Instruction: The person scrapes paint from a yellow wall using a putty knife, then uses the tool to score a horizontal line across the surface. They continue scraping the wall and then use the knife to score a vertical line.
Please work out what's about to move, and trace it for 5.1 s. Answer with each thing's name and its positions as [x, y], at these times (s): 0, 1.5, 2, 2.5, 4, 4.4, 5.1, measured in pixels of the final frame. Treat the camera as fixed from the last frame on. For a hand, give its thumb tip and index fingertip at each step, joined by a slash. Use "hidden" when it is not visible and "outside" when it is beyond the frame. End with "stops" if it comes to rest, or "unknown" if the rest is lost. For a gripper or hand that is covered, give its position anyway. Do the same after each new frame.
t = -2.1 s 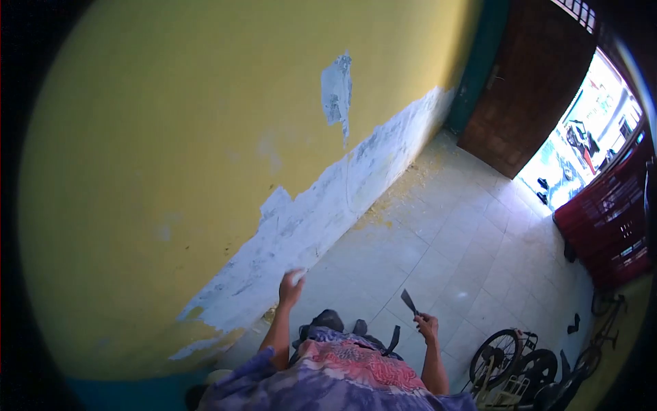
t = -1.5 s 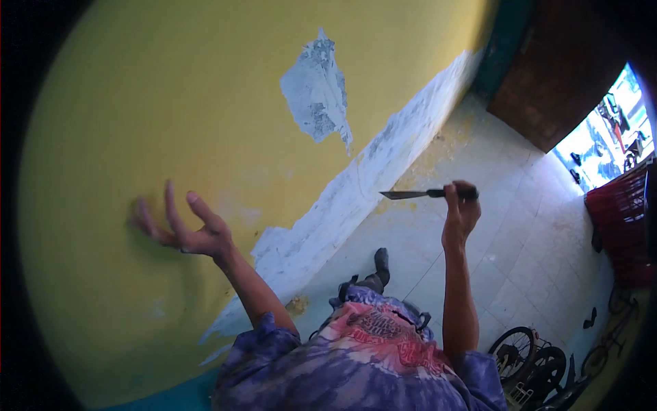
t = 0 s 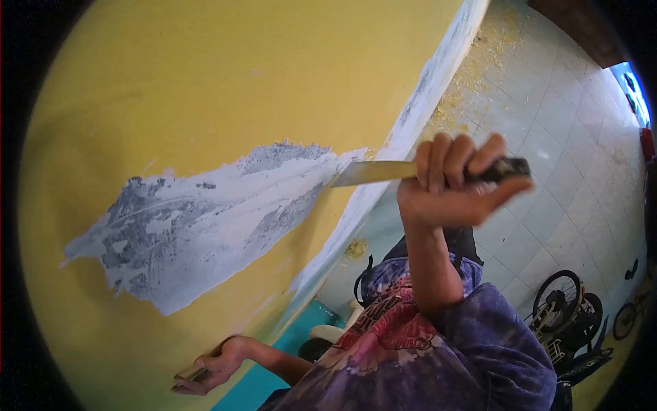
putty knife with black handle: [411, 170] [431, 146] [427, 152] [423, 152] [433, 149] [426, 150] [424, 145]
right hand: [533, 185]/[481, 175] [517, 142]/[481, 138] [498, 146]/[471, 148] [486, 145]/[461, 149] [483, 148]/[461, 150] [487, 146]/[466, 148] [482, 137]/[460, 141]

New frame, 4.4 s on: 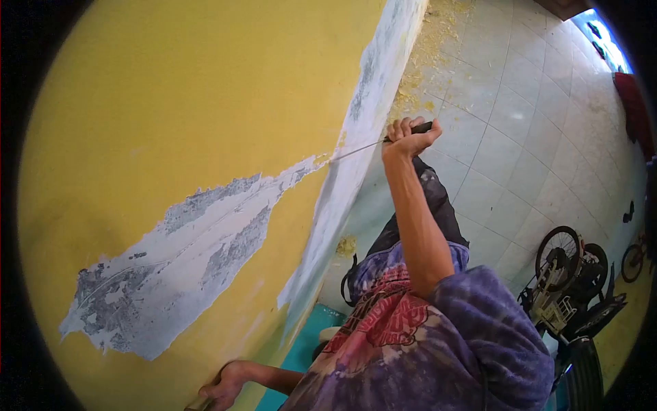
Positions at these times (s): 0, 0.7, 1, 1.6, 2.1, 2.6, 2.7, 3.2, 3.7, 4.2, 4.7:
putty knife with black handle: [381, 141] [377, 137] [377, 138] [383, 143] [454, 177] [409, 163] [393, 175] [377, 181] [367, 168] [358, 164] [350, 162]
right hand: [445, 124]/[422, 130] [437, 116]/[414, 125] [440, 114]/[414, 122] [440, 118]/[415, 126] [473, 140]/[474, 150] [414, 193]/[410, 181] [408, 193]/[413, 183] [382, 182]/[397, 181] [369, 170]/[387, 175] [360, 166]/[377, 169] [352, 161]/[368, 160]

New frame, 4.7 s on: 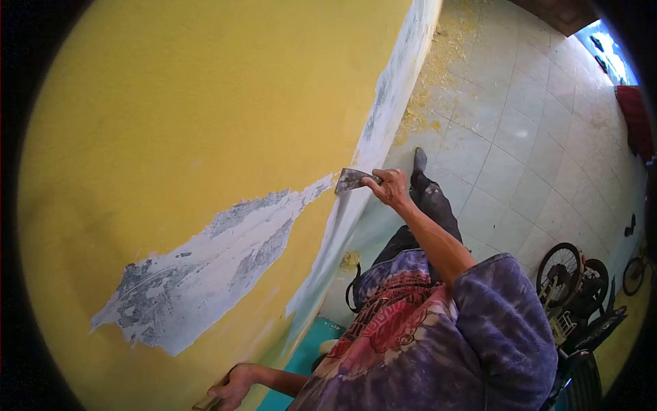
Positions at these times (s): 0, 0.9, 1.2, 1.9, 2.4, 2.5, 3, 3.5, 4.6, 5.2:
putty knife with black handle: [361, 180] [368, 181] [373, 186] [370, 176] [375, 175] [370, 175] [368, 175] [372, 175] [372, 180] [366, 182]
right hand: [364, 179]/[379, 179] [370, 180]/[389, 180] [374, 184]/[394, 185] [375, 175]/[391, 174] [373, 173]/[390, 173] [371, 174]/[389, 174] [367, 174]/[385, 174] [370, 173]/[387, 175] [366, 178]/[382, 181] [365, 181]/[381, 185]

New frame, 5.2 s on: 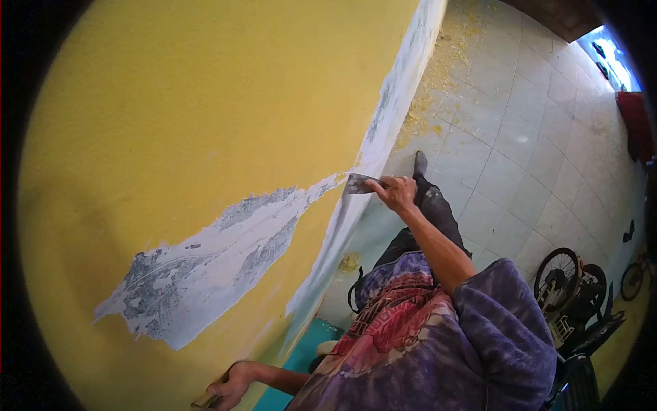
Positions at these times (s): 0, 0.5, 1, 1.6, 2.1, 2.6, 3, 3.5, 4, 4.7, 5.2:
putty knife with black handle: [369, 184] [370, 182] [368, 185] [363, 187] [358, 189] [361, 186] [358, 189] [357, 186] [391, 186] [434, 172] [419, 158]
right hand: [367, 182]/[383, 187] [365, 181]/[381, 184] [367, 187]/[383, 192] [364, 186]/[380, 190] [360, 185]/[374, 190] [361, 182]/[372, 188] [357, 186]/[373, 191] [357, 185]/[370, 190] [395, 197]/[406, 197] [447, 173]/[450, 166] [446, 118]/[442, 134]

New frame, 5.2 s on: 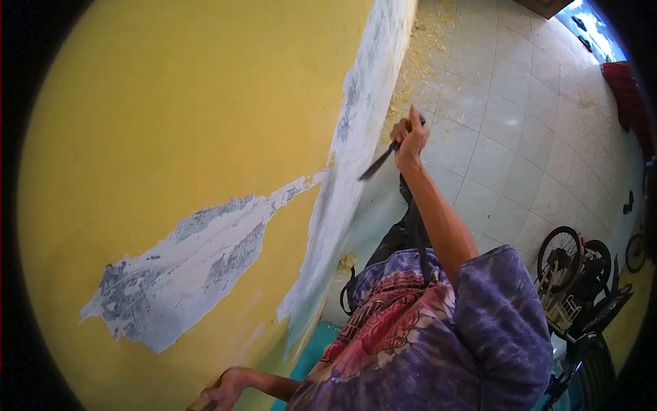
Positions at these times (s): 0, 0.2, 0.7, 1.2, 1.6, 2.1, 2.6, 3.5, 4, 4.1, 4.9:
putty knife with black handle: [391, 150] [399, 115] [383, 135] [383, 140] [377, 139] [376, 143] [382, 147] [364, 157] [366, 149] [362, 149] [366, 155]
right hand: [415, 106]/[413, 123] [453, 96]/[434, 113] [432, 108]/[418, 124] [425, 111]/[414, 129] [424, 110]/[412, 128] [418, 111]/[408, 131] [422, 119]/[411, 136] [399, 133]/[386, 145] [421, 108]/[406, 131] [423, 104]/[407, 130] [419, 114]/[405, 139]

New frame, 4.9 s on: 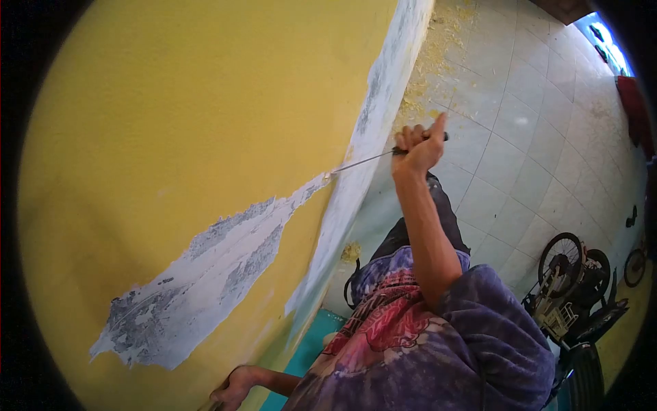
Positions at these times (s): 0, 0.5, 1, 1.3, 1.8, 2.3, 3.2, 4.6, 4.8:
right hand: [447, 116]/[431, 140] [445, 113]/[429, 138] [461, 112]/[441, 136] [447, 110]/[428, 143] [443, 109]/[426, 145] stops

